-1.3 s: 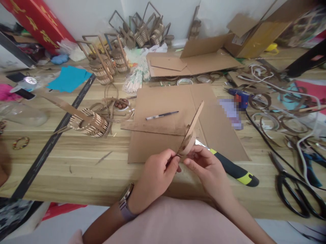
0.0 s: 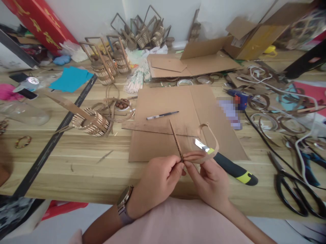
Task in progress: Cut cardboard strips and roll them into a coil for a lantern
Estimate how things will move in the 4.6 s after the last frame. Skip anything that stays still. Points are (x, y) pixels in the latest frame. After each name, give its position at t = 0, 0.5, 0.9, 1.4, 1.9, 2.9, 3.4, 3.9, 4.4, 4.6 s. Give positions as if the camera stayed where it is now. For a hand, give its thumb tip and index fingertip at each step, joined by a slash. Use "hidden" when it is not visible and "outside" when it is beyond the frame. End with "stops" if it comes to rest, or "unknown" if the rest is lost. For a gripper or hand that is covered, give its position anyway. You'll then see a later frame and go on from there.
left hand: (181, 164)/(181, 176) (184, 164)/(183, 172) (185, 163)/(184, 170) (186, 164)/(186, 178) (188, 164)/(186, 172) (188, 161)/(189, 171) (186, 163)/(187, 176) (184, 159)/(186, 170) (186, 165)/(190, 177) (187, 162)/(190, 173)
right hand: (187, 159)/(183, 162) (189, 160)/(186, 161) (187, 162)/(182, 162) (191, 161)/(188, 164) (191, 163)/(187, 163) (193, 164)/(188, 165) (193, 162)/(190, 160) (190, 161)/(186, 160) (196, 161)/(192, 160) (195, 162)/(190, 161)

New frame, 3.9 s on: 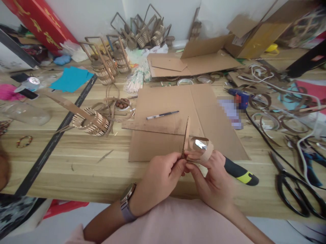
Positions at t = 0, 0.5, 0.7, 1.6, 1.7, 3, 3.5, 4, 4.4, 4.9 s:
cardboard strip with curling peeled layer: (186, 148) (187, 150) (186, 150) (186, 149) (187, 148) (187, 152) (185, 150) (188, 153) (186, 151) (189, 154)
left hand: (184, 159)/(186, 170) (186, 165)/(190, 177) (187, 162)/(190, 172) (183, 162)/(190, 170) (185, 160)/(189, 167) (184, 163)/(191, 172) (183, 158)/(186, 169) (186, 165)/(191, 170) (184, 160)/(187, 168) (185, 165)/(191, 171)
right hand: (190, 161)/(186, 160) (196, 161)/(192, 160) (195, 162)/(190, 160) (192, 160)/(189, 159) (189, 162)/(186, 161) (193, 159)/(190, 159) (188, 160)/(184, 159) (193, 161)/(190, 161) (189, 160)/(185, 160) (195, 161)/(192, 160)

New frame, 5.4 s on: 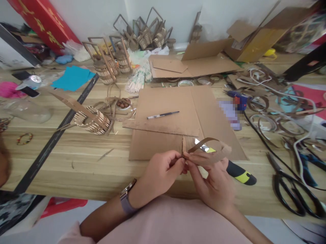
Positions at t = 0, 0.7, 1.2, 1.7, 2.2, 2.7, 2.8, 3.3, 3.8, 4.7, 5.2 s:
black and lime-green utility knife: (229, 166) (229, 166) (227, 165) (219, 176) (205, 176) (205, 176) (206, 174) (214, 173) (228, 164) stops
cardboard strip with curling peeled layer: (186, 152) (186, 154) (180, 147) (179, 146) (182, 148) (183, 147) (184, 147) (182, 144) (183, 145) (188, 147) (187, 146)
left hand: (183, 160)/(186, 169) (188, 165)/(188, 172) (179, 154)/(181, 162) (176, 152)/(178, 160) (177, 158)/(183, 165) (178, 159)/(184, 167) (179, 159)/(185, 168) (177, 155)/(182, 163) (178, 156)/(182, 163) (183, 157)/(184, 166) (180, 154)/(183, 163)
right hand: (191, 160)/(187, 161) (195, 160)/(195, 161) (200, 150)/(204, 146) (202, 166)/(197, 149) (189, 167)/(180, 155) (189, 166)/(178, 154) (191, 165)/(180, 154) (198, 161)/(197, 145) (204, 149)/(203, 145) (189, 155)/(188, 160) (194, 149)/(192, 157)

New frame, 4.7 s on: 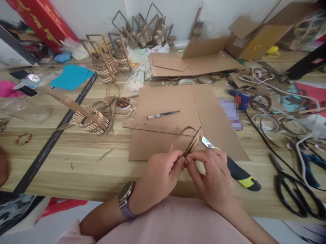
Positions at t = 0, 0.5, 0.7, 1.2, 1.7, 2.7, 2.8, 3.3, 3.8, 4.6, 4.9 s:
cardboard strip with curling peeled layer: (188, 148) (187, 147) (187, 149) (186, 152) (186, 154) (188, 158) (187, 157) (189, 151) (190, 152) (186, 150) (189, 151)
left hand: (183, 158)/(184, 167) (180, 155)/(183, 164) (181, 156)/(183, 165) (180, 158)/(180, 170) (180, 162)/(183, 172) (185, 164)/(185, 175) (186, 165)/(184, 172) (185, 160)/(184, 173) (187, 162)/(186, 175) (183, 158)/(180, 170) (184, 162)/(187, 175)
right hand: (189, 156)/(189, 161) (195, 150)/(192, 158) (189, 156)/(187, 154) (187, 160)/(182, 161) (188, 160)/(186, 163) (194, 159)/(190, 162) (192, 160)/(189, 162) (191, 160)/(187, 159) (193, 160)/(191, 162) (190, 160)/(185, 161) (194, 160)/(191, 162)

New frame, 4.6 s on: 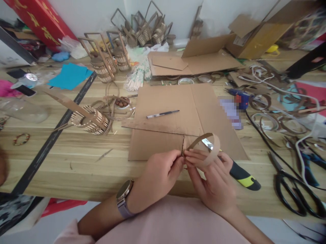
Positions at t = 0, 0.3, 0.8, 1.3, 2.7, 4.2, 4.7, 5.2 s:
black and lime-green utility knife: (234, 167) (234, 167) (234, 167) (234, 167) (225, 171) (204, 177) (207, 178) (207, 178)
cardboard strip with curling peeled layer: (186, 150) (189, 151) (188, 152) (187, 154) (176, 150) (182, 151) stops
left hand: (183, 158)/(180, 170) (184, 162)/(187, 175) (182, 160)/(187, 170) (184, 164)/(185, 176) (174, 151)/(176, 161) (177, 156)/(177, 169) (177, 160)/(177, 172) (177, 159)/(177, 172)
right hand: (190, 161)/(185, 161) (194, 161)/(191, 162) (193, 159)/(191, 157) (189, 161)/(189, 155) (207, 159)/(206, 140) (191, 170)/(184, 163) (195, 169)/(181, 160) (195, 172)/(180, 161)

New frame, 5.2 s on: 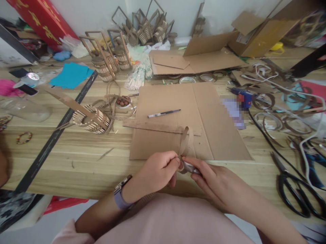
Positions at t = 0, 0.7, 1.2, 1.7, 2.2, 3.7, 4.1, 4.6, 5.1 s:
black and lime-green utility knife: (209, 178) (209, 177) (208, 180) (208, 179) (209, 179) (233, 163) stops
left hand: (179, 159)/(179, 172) (181, 160)/(178, 173) (179, 159)/(176, 173) (180, 160)/(175, 176) (181, 160)/(179, 174) (186, 159)/(180, 172) (185, 160)/(182, 172) (183, 160)/(180, 174) (188, 163)/(183, 176)
right hand: (196, 172)/(182, 161) (195, 172)/(180, 162) (193, 172)/(182, 158) (194, 171)/(181, 159) (193, 169)/(183, 156) (189, 158)/(187, 162) (195, 152)/(193, 156) (185, 160)/(184, 159) (191, 162)/(188, 163)

